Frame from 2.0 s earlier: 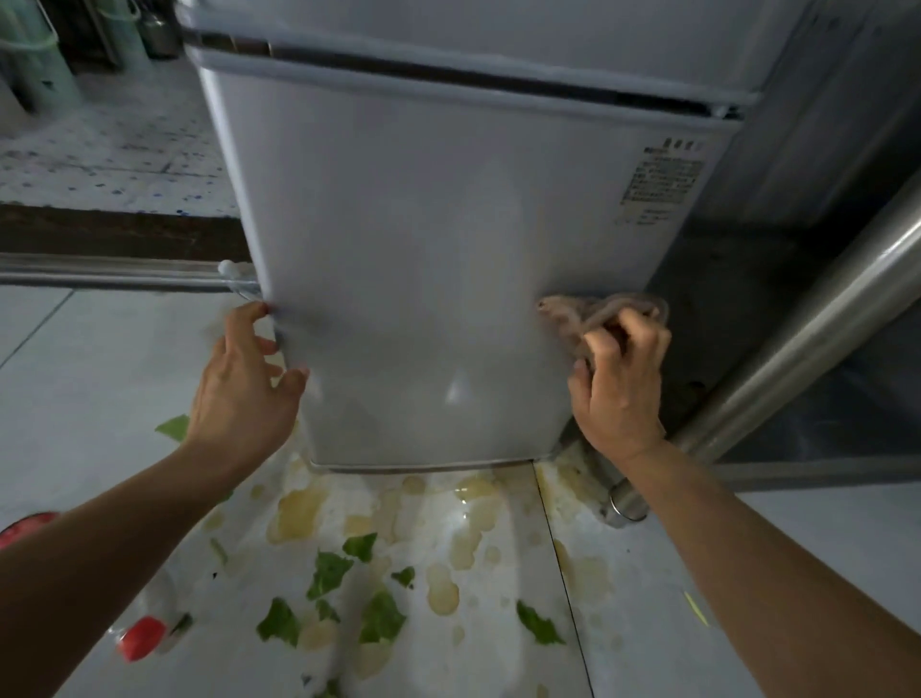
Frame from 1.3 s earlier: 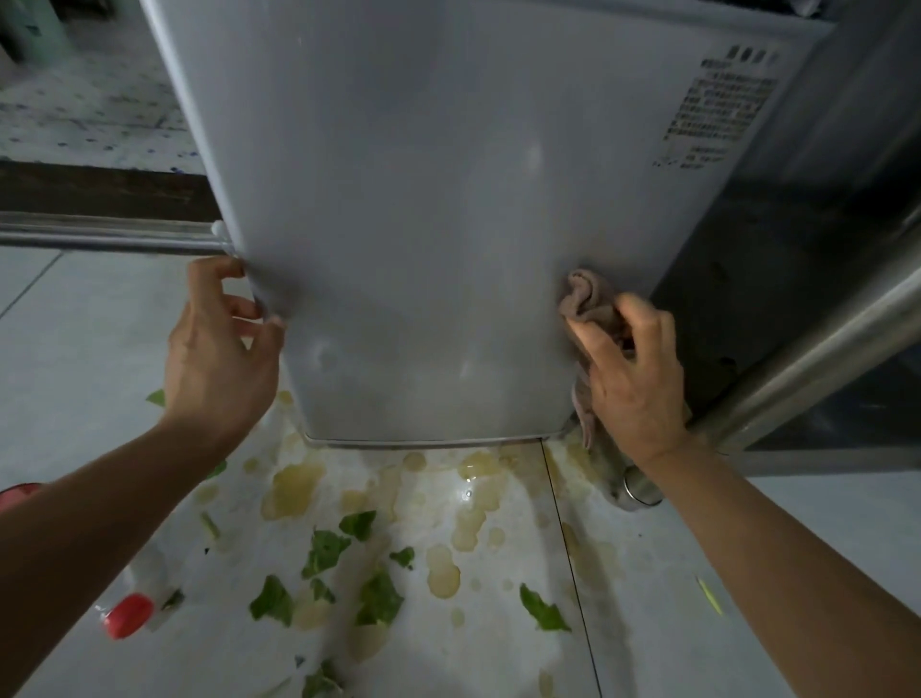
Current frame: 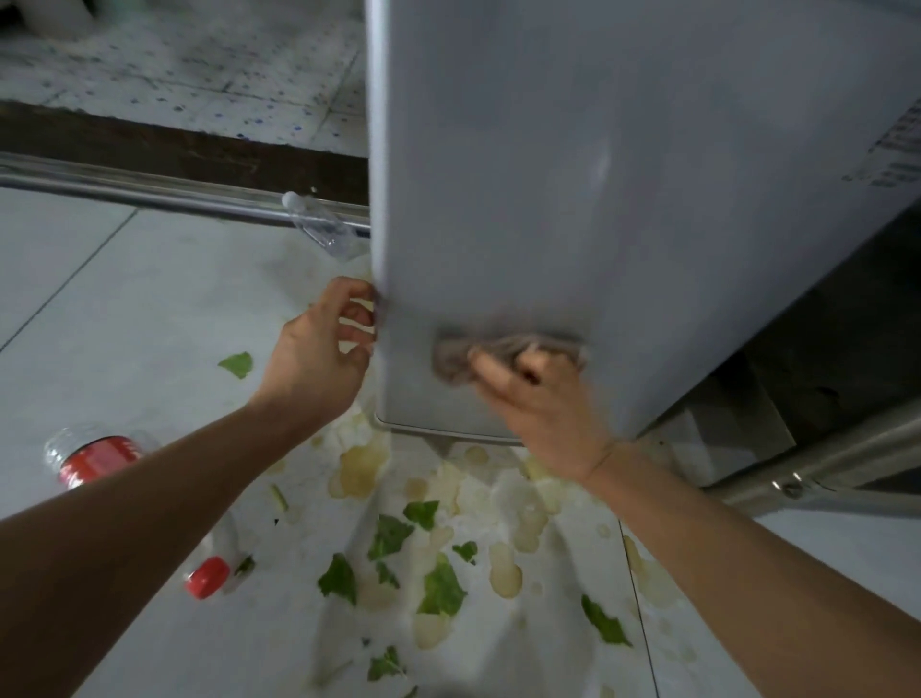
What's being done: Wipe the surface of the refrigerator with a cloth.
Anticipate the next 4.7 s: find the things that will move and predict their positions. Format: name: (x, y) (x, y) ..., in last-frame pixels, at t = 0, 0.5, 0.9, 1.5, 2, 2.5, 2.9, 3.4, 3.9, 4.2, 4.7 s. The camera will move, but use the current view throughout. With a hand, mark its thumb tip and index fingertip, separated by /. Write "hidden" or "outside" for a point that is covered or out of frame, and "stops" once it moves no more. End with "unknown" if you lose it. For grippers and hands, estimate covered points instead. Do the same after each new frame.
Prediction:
brownish-pink cloth: (504, 354) (440, 350) (417, 259) (407, 397) (472, 415) (537, 402) (627, 373) (660, 382) (672, 391) (634, 435) (626, 472)
left hand: (365, 344)/(380, 303) (355, 358)/(380, 288) (301, 373)/(309, 310) (305, 401)/(313, 347) (381, 385)/(375, 327) (397, 353)/(380, 335) stops
right hand: (510, 372)/(475, 370) (443, 382)/(403, 357) (392, 282)/(376, 271) (410, 445)/(368, 417) (481, 448)/(459, 434) (540, 431)/(524, 426) (624, 386)/(600, 385) (646, 399)/(643, 395) (677, 415)/(663, 403) (648, 462)/(629, 442) (640, 464)/(647, 443)

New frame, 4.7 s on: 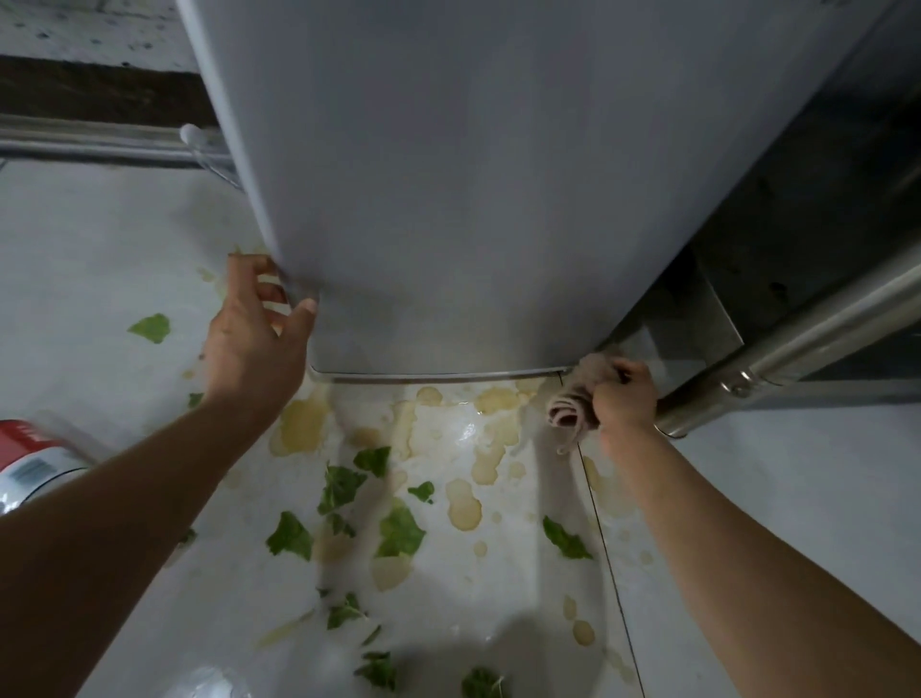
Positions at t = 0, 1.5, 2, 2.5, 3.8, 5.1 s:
brownish-pink cloth: (581, 394) (492, 393) (390, 385) (282, 377) (253, 322) hidden
left hand: (310, 293)/(280, 270) (294, 307)/(293, 306) (274, 325)/(300, 302) (194, 318)/(229, 297) outside/(23, 196) unknown
right hand: (594, 384)/(600, 362) (522, 370)/(523, 364) unknown

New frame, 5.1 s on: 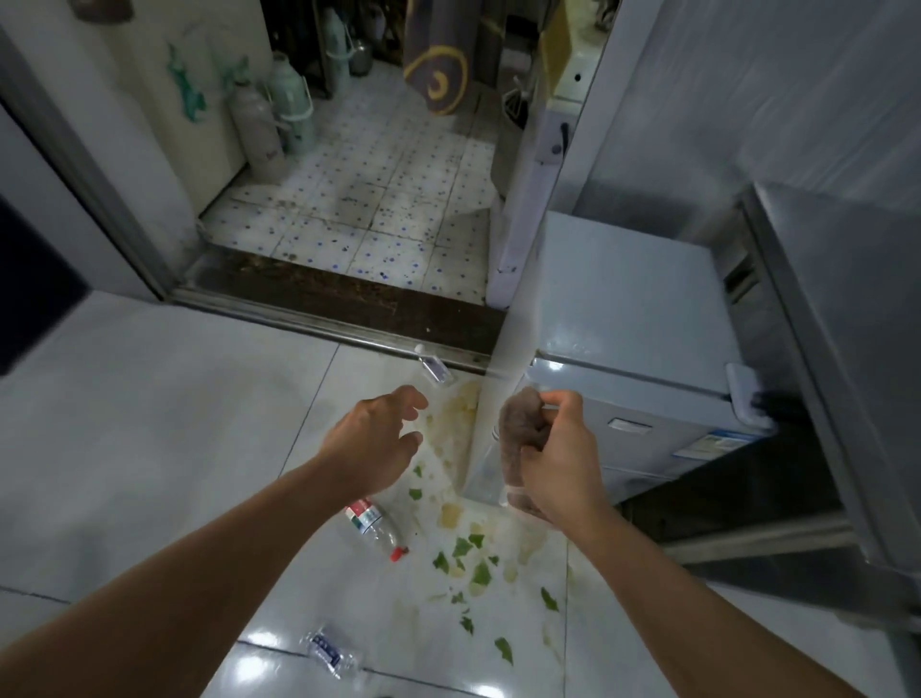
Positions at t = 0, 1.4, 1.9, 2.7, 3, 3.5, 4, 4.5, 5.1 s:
brownish-pink cloth: (520, 439) (407, 365) (499, 304) (492, 334) (520, 349) (538, 353) (523, 384) (524, 350) (523, 306)
left hand: (420, 429)/(427, 397) (269, 297)/(302, 283) (411, 250)/(434, 250) (479, 255)/(515, 257) (509, 285)/(547, 279) (537, 301)/(558, 286) (530, 295)/(553, 278) (538, 274)/(557, 253) (538, 255)/(556, 230)
right hand: (520, 439)/(532, 399) (427, 352)/(447, 324) (503, 313)/(516, 289) (479, 346)/(519, 333) (493, 363)/(532, 342) (530, 370)/(540, 333) (507, 404)/(522, 366) (517, 365)/(523, 332) (516, 319)/(524, 294)

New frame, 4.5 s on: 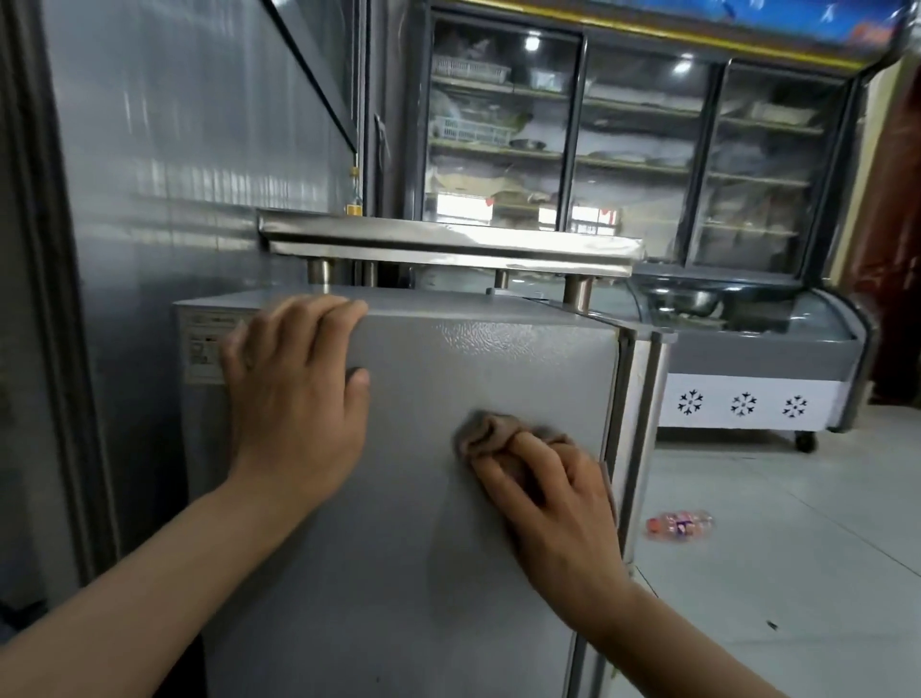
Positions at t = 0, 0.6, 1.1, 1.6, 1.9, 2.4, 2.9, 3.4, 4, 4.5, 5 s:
brownish-pink cloth: (511, 449) (395, 452) (335, 404) (293, 401) (236, 360) (234, 370) (293, 412) (395, 524) (520, 470) (546, 516) (565, 583)
left hand: (358, 372)/(350, 309) (263, 389)/(262, 307) (231, 447)/(182, 330) (213, 491)/(192, 405) (195, 501)/(160, 416) (163, 569)/(115, 473) (175, 601)/(133, 508) (272, 554)/(188, 492) (270, 556)/(203, 511) (269, 554)/(200, 509) (253, 595)/(206, 574)
right hand: (514, 495)/(480, 440) (404, 489)/(370, 438) (338, 450)/(299, 393) (299, 459)/(251, 404) (229, 420)/(192, 370) (190, 426)/(183, 402) (300, 461)/(252, 425) (409, 573)/(356, 546) (494, 511)/(481, 473) (576, 558)/(536, 521) (585, 637)/(543, 591)

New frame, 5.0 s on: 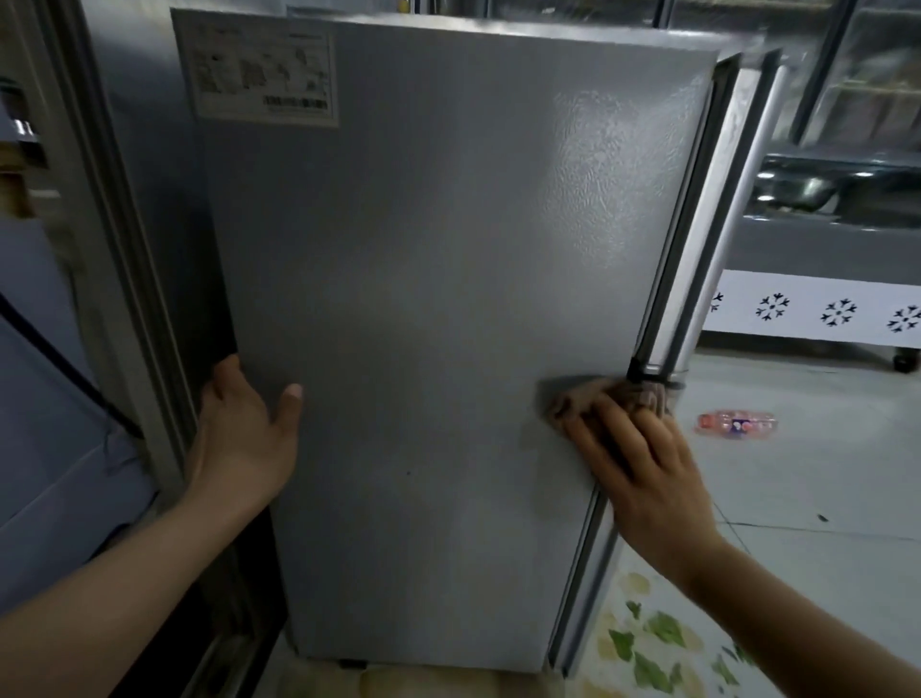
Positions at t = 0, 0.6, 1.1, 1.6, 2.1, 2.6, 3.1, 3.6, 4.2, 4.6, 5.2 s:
brownish-pink cloth: (604, 400) (484, 446) (412, 415) (350, 383) (320, 366) (274, 328) (309, 476) (407, 524) (478, 537) (556, 538) (568, 526)
left hand: (292, 379)/(251, 360) (297, 391)/(255, 355) (280, 440)/(257, 380) (268, 476)/(256, 392) (239, 492)/(232, 421) (219, 506)/(211, 442) (231, 527)/(226, 461) (304, 495)/(277, 471) (309, 514)/(267, 467) (318, 513)/(276, 469) (318, 536)/(277, 490)
right hand: (619, 456)/(578, 401) (493, 485)/(449, 456) (419, 453)/(380, 427) (355, 422)/(317, 392) (330, 411)/(279, 379) (263, 370)/(243, 348) (329, 495)/(293, 487) (422, 562)/(391, 548) (538, 557)/(469, 559) (575, 579)/(532, 561) (577, 558)/(545, 542)

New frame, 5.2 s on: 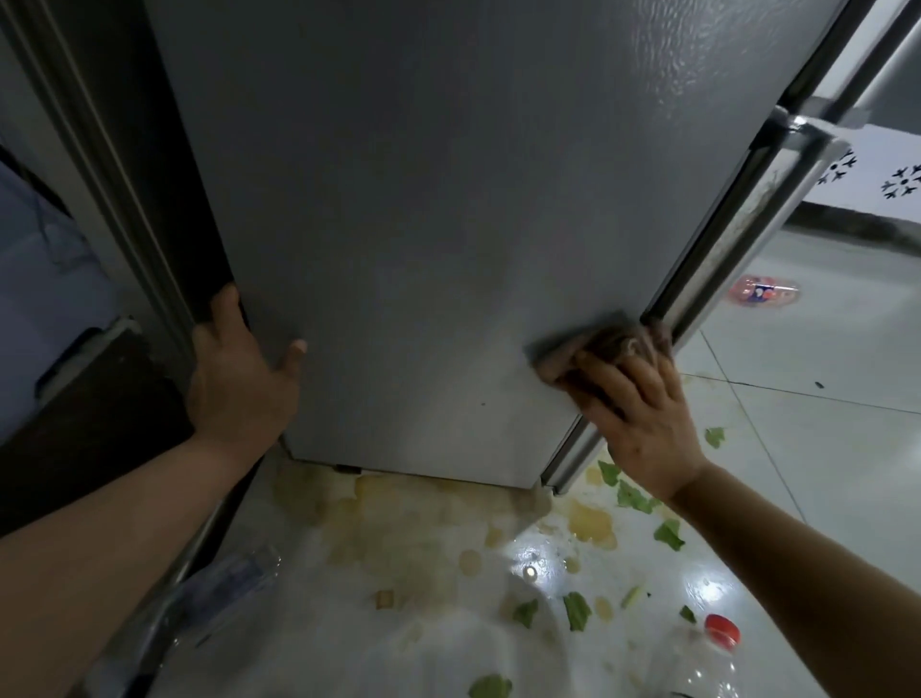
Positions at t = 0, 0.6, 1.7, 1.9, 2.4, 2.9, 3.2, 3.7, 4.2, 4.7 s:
brownish-pink cloth: (597, 351) (533, 384) (376, 353) (358, 406) (323, 395) (299, 371) (306, 438) (322, 438) (387, 443) (512, 463)
left hand: (304, 338)/(250, 282) (299, 376)/(254, 302) (280, 431)/(263, 344) (274, 438)/(263, 352) (237, 463)/(231, 387) (229, 468)/(218, 400) (222, 478)/(217, 407) (268, 467)/(267, 400) (289, 435)/(281, 395) (295, 441)/(277, 386)
right hand: (601, 385)/(569, 365) (542, 423)/(501, 394) (379, 383)/(335, 365) (392, 436)/(320, 430) (346, 432)/(279, 423) (303, 407)/(269, 383) (320, 478)/(280, 460) (326, 475)/(277, 464) (427, 466)/(363, 466) (561, 473)/(490, 484)

